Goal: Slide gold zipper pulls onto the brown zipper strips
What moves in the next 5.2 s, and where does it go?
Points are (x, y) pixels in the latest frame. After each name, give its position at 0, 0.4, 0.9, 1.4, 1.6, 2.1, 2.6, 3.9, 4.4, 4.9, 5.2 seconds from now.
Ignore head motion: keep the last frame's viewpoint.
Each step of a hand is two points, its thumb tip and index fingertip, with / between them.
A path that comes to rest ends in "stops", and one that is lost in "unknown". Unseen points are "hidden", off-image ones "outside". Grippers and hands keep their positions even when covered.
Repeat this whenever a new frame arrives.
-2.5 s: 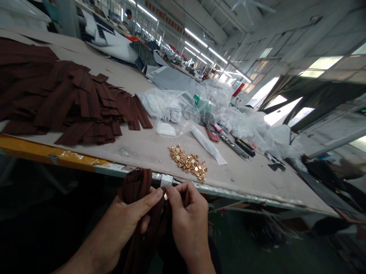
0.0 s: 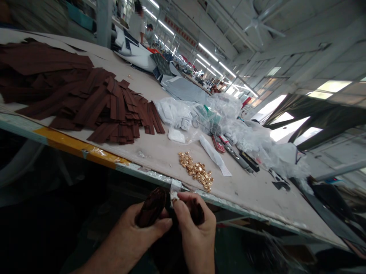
thick bundle of brown zipper strips: (151, 209) (146, 208) (146, 204) (148, 200) (147, 196) (153, 193) (151, 191) (155, 205) (149, 200) (151, 201) (146, 200)
small bundle of brown zipper strips: (197, 213) (203, 219) (192, 233) (192, 228) (196, 216) (194, 209) (195, 205) (206, 198) (192, 174) (195, 206) (191, 229)
left hand: (173, 218)/(167, 219) (175, 221)/(168, 218) (174, 209)/(164, 228) (172, 209)/(154, 236) (170, 208)/(157, 230) (177, 207)/(159, 228) (176, 202)/(168, 209) (183, 219)/(175, 223) (173, 208)/(165, 219) (176, 206)/(168, 217) (173, 207)/(163, 228)
right hand: (174, 205)/(175, 201) (185, 206)/(182, 217) (176, 223)/(172, 227) (176, 219)/(174, 221) (185, 210)/(174, 223) (180, 208)/(179, 215) (180, 203)/(181, 213) (190, 187)/(190, 200) (191, 173)/(190, 176) (182, 192)/(178, 200) (176, 213)/(169, 209)

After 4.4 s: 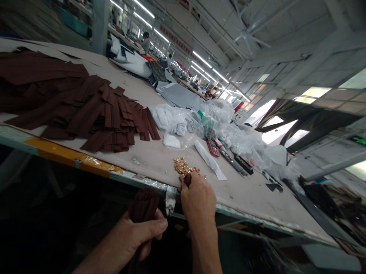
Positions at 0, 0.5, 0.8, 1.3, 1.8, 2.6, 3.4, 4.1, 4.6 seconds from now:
thick bundle of brown zipper strips: (144, 209) (145, 210) (140, 209) (143, 211) (146, 220) (143, 216) (143, 205) (147, 200) (146, 200)
small bundle of brown zipper strips: (187, 180) (190, 212) (186, 237) (183, 227) (184, 238) (189, 238) (194, 229) (190, 219) (193, 215)
gold zipper pull: hidden hidden (167, 217) (167, 211) (171, 208) stops
left hand: (168, 216)/(160, 228) (171, 214)/(163, 226) (168, 215)/(158, 237) (166, 224)/(160, 232) (166, 238)/(160, 231) (171, 227)/(164, 229) (167, 215)/(153, 235) (172, 214)/(163, 223) (173, 204)/(163, 216)
right hand: (186, 179)/(185, 183) (177, 200)/(173, 208) (171, 221)/(164, 217) (172, 214)/(167, 215) (155, 230)/(163, 225) (172, 228)/(167, 236) (181, 222)/(172, 233) (176, 214)/(176, 226) (181, 205)/(179, 219)

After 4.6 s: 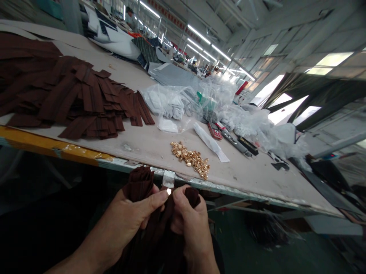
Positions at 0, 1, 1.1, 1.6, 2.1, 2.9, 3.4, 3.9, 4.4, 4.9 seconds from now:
thick bundle of brown zipper strips: (139, 186) (147, 197) (143, 193) (138, 190) (131, 192) (137, 194) (136, 199) (138, 196) (140, 187) (142, 184)
small bundle of brown zipper strips: (192, 197) (199, 184) (209, 180) (192, 167) (182, 210) (173, 227) (187, 221) (188, 220) (189, 204) (188, 199)
left hand: (169, 188)/(159, 200) (176, 207)/(165, 212) (170, 198)/(160, 218) (158, 190)/(159, 202) (153, 187)/(160, 203) (157, 192)/(162, 202) (163, 204)/(149, 227) (163, 205)/(152, 221) (167, 201)/(154, 216) (170, 197)/(163, 211)
right hand: (178, 188)/(177, 202) (180, 178)/(185, 186) (190, 172)/(192, 174) (187, 163)/(189, 169) (164, 199)/(161, 204) (143, 229)/(151, 241) (167, 213)/(165, 217) (164, 216)/(170, 221) (173, 202)/(174, 215) (171, 197)/(171, 210)

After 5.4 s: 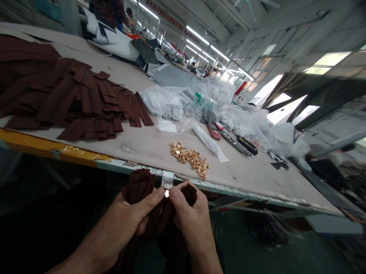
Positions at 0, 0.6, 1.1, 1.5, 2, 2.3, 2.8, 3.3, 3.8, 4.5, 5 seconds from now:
thick bundle of brown zipper strips: (139, 188) (143, 187) (145, 205) (137, 196) (139, 198) (139, 199) (143, 207) (135, 200) (137, 198) (138, 188) (138, 185)
small bundle of brown zipper strips: (189, 195) (193, 174) (204, 181) (185, 161) (181, 212) (178, 204) (179, 221) (188, 217) (186, 220) (187, 202) (187, 198)
left hand: (166, 188)/(154, 207) (172, 190)/(165, 200) (174, 222)/(163, 227) (163, 200)/(155, 215) (166, 210)/(156, 223) (161, 217)/(154, 223) (154, 253)/(155, 248) (163, 204)/(156, 208) (163, 206)/(153, 219) (167, 197)/(156, 214) (170, 193)/(161, 197)
right hand: (172, 188)/(173, 201) (180, 163)/(180, 176) (180, 174)/(185, 176) (182, 159)/(182, 162) (167, 200)/(162, 205) (163, 193)/(162, 198) (148, 229)/(155, 230) (167, 211)/(167, 217) (163, 216)/(167, 216) (170, 200)/(170, 211) (170, 194)/(169, 209)

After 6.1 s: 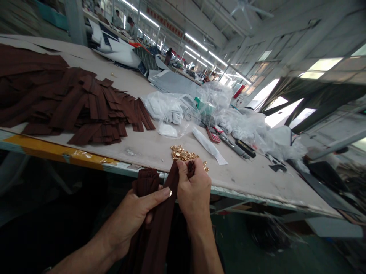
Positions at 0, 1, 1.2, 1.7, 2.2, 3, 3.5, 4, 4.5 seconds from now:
thick bundle of brown zipper strips: (146, 185) (146, 196) (143, 197) (137, 200) (146, 209) (136, 204) (139, 198) (142, 191) (144, 188)
small bundle of brown zipper strips: (190, 169) (208, 194) (193, 209) (181, 203) (178, 220) (183, 220) (186, 218) (189, 205) (188, 200)
left hand: (172, 186)/(164, 199) (170, 203)/(163, 213) (166, 207)/(161, 215) (158, 219)/(150, 215) (167, 223)/(167, 217) (163, 207)/(158, 214) (164, 207)/(157, 217) (165, 201)/(156, 213) (169, 197)/(159, 208)
right hand: (182, 162)/(183, 171) (196, 186)/(196, 195) (178, 197)/(175, 198) (169, 192)/(165, 189) (149, 225)/(159, 220) (168, 211)/(164, 217) (164, 214)/(170, 222) (176, 201)/(176, 213) (173, 198)/(174, 209)

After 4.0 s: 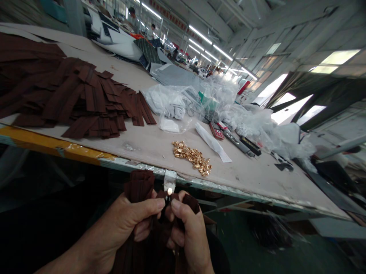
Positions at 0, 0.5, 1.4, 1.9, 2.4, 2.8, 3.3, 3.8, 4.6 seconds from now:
thick bundle of brown zipper strips: (140, 188) (142, 185) (137, 186) (138, 186) (143, 183) (146, 181) (140, 191) (140, 193) (137, 197)
small bundle of brown zipper strips: (191, 204) (190, 199) (193, 198) (191, 198) (191, 192) (190, 172) (219, 187) (211, 177) (185, 194)
left hand: (165, 199)/(155, 212) (169, 196)/(159, 207) (165, 192)/(156, 204) (167, 190)/(157, 202) unknown
right hand: (176, 200)/(177, 212) (174, 197)/(174, 208) (173, 200)/(179, 208) (172, 199)/(178, 208) (176, 182)/(176, 197) (177, 162)/(175, 166) (201, 176)/(203, 181) (202, 171)/(204, 175) (172, 185)/(175, 179)

